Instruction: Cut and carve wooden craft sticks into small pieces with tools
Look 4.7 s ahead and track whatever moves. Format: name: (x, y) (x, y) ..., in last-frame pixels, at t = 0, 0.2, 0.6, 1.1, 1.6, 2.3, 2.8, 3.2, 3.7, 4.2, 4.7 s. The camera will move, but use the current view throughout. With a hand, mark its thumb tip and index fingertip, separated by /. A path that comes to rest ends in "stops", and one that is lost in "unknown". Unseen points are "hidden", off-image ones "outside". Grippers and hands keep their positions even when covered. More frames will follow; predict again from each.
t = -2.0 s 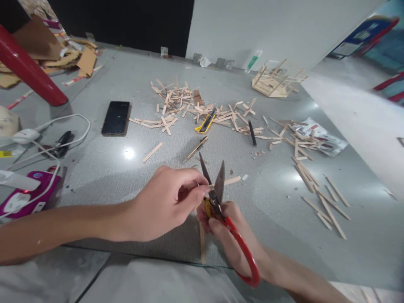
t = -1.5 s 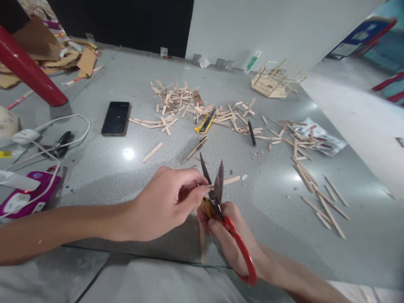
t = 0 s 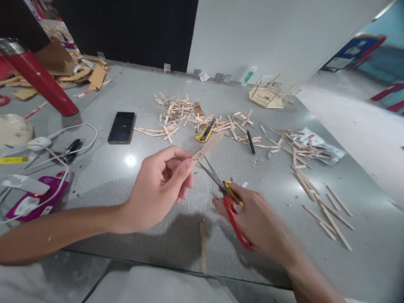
red and yellow handled scissors: (228, 197) (221, 183) (210, 179) stops
marked wooden craft stick: (206, 149) (216, 159) (221, 173) (226, 184) (224, 184) (227, 185) (221, 184) (220, 183) (213, 191) (201, 158) (183, 166)
left hand: (197, 160)/(194, 170) (204, 170)/(201, 178) (212, 183)/(207, 190) (219, 194)/(210, 199) (212, 197)/(206, 206) (221, 194)/(206, 204) (215, 195)/(207, 203) (210, 195)/(201, 206) (213, 196)/(202, 207) (197, 172)/(196, 173) (180, 174)/(176, 181)
right hand: (214, 198)/(222, 204) (220, 189)/(224, 191) (211, 185)/(207, 187) (213, 191)/(210, 194) (211, 192)/(210, 195) (214, 193)/(210, 192) (210, 192)/(209, 192) (206, 192)/(206, 193) (209, 194)/(208, 196) (216, 178)/(207, 169) (206, 157)/(198, 155)

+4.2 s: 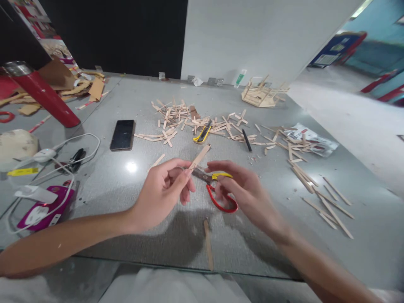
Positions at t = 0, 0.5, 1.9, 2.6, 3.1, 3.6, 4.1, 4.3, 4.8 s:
marked wooden craft stick: (199, 158) (183, 168) (179, 186) (182, 185) (182, 183) stops
yellow utility knife: (205, 132) (205, 132) (211, 127) (183, 175) (184, 179) (186, 175) (185, 177) (187, 177) (182, 178)
thin gold and black craft knife: (198, 157) (197, 159) (212, 158) stops
left hand: (197, 171)/(196, 172) (181, 175)/(178, 182) (175, 181)/(170, 188) (173, 191)/(175, 177) (172, 193)/(175, 179) stops
right hand: (215, 176)/(206, 169) (204, 158)/(197, 156) (209, 132)/(212, 137) (201, 185)/(184, 174) (206, 189)/(184, 178) (202, 183)/(183, 178) (202, 185)/(183, 180) (205, 185)/(184, 179) (204, 186)/(182, 175)

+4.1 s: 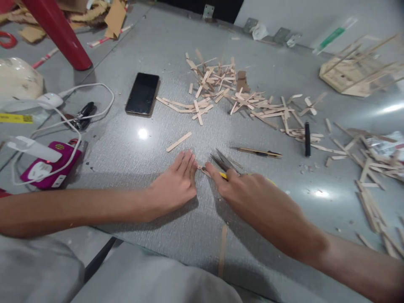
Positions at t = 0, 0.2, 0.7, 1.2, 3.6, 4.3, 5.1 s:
marked wooden craft stick: (203, 170) (203, 169) (202, 170) (202, 169) (203, 180) (198, 176) (197, 175)
yellow utility knife: (225, 177) (225, 176) (215, 176) (215, 177) (216, 178) (216, 182) (226, 177)
left hand: (188, 179)/(196, 165) (187, 178)/(196, 164) (188, 179)/(196, 164) (188, 180)/(196, 165) (209, 193)/(200, 166) (202, 187)/(206, 161) (203, 188)/(206, 162)

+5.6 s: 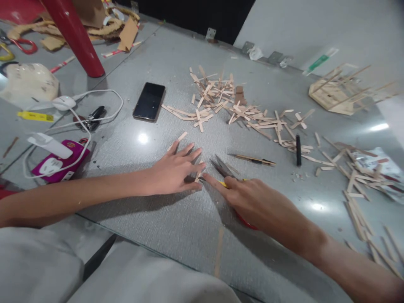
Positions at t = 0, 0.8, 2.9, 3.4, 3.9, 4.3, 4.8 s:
marked wooden craft stick: (197, 178) (197, 178) (208, 183) (212, 183) (247, 173) (302, 189) (285, 189)
yellow utility knife: (223, 184) (213, 183) (231, 194) (229, 193) (246, 185) (257, 170) (254, 174)
plain wooden craft stick: (182, 142) (179, 140) (172, 140) (175, 141) stops
right hand: (233, 192)/(206, 177) (232, 190)/(207, 173) (241, 205)/(217, 179) (240, 201)/(221, 178) (242, 195)/(236, 166) (258, 179)/(255, 161) (258, 178)/(252, 167)

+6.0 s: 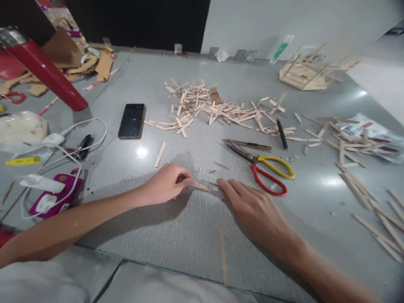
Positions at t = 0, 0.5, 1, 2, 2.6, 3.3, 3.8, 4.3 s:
yellow utility knife: (221, 189) (220, 196) (219, 195) (229, 200) (227, 188) (223, 183) (224, 180) (223, 187)
left hand: (195, 179)/(188, 191) (196, 181)/(190, 192) (197, 181)/(189, 192) (193, 181)/(186, 191) (197, 182)/(198, 187) (185, 180)/(193, 184) (183, 180)/(193, 179) (192, 182)/(193, 187)
right hand: (228, 193)/(215, 185) (226, 200)/(201, 185) (226, 200)/(200, 185) (225, 202)/(204, 183) (236, 187)/(224, 169) (223, 185)/(229, 190) (226, 186)/(226, 180) (230, 191)/(225, 192)

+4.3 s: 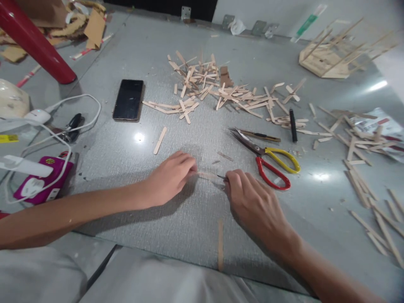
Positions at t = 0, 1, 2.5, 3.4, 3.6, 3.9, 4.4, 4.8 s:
marked wooden craft stick: (207, 176) (203, 174) (201, 171) (200, 169) (202, 170) (206, 177) (200, 174) (200, 168)
yellow utility knife: (225, 178) (238, 196) (237, 203) (216, 180) (245, 165) (305, 142) (321, 158) (321, 158)
thin gold and black craft knife: (259, 136) (259, 136) (259, 136) (259, 136) (259, 136) (259, 136) (266, 122) (216, 171)
left hand: (193, 172)/(194, 176) (194, 172)/(184, 184) (194, 171)/(185, 184) (193, 171)/(187, 182) (194, 170)/(188, 181) (196, 172)/(190, 183) (193, 171)/(187, 183) (193, 168)/(189, 178)
right hand: (233, 183)/(227, 183) (222, 189)/(210, 175) (219, 188)/(215, 188) (229, 182)/(218, 182) (253, 168)/(245, 166) (291, 135)/(290, 140) (264, 134)/(261, 130) (222, 178)/(212, 171)

